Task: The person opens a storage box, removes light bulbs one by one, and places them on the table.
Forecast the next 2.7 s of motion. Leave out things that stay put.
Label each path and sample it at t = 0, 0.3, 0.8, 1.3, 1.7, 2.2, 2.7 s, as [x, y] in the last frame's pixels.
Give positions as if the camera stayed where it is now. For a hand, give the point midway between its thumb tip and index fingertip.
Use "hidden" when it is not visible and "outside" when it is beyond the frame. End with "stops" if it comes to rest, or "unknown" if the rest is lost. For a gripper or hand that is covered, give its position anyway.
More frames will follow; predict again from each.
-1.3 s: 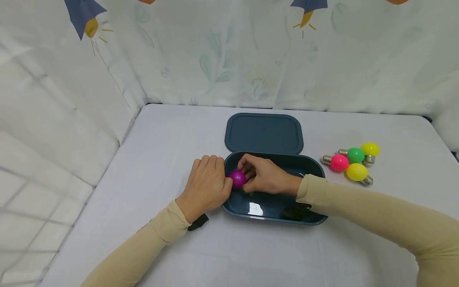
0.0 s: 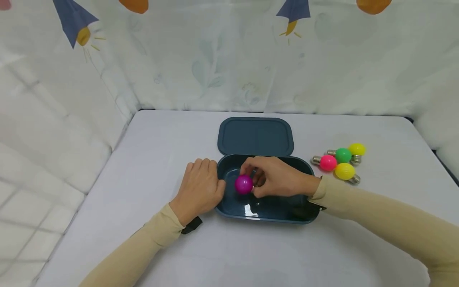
purple light bulb: [244, 185] [253, 181] [271, 174] [292, 168] [308, 162] [332, 154] [339, 156]
right hand: [240, 185] [250, 182] [269, 176] [291, 169] [308, 164] [333, 156] [340, 158]

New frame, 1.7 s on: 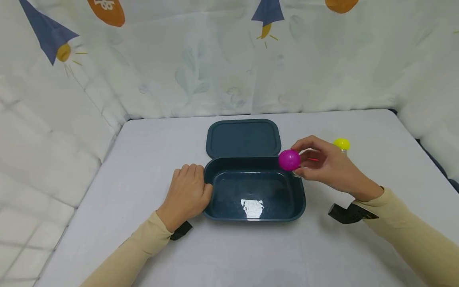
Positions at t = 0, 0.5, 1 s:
purple light bulb: [290, 160] [313, 151] [320, 152]
right hand: [289, 162] [313, 153] [322, 154]

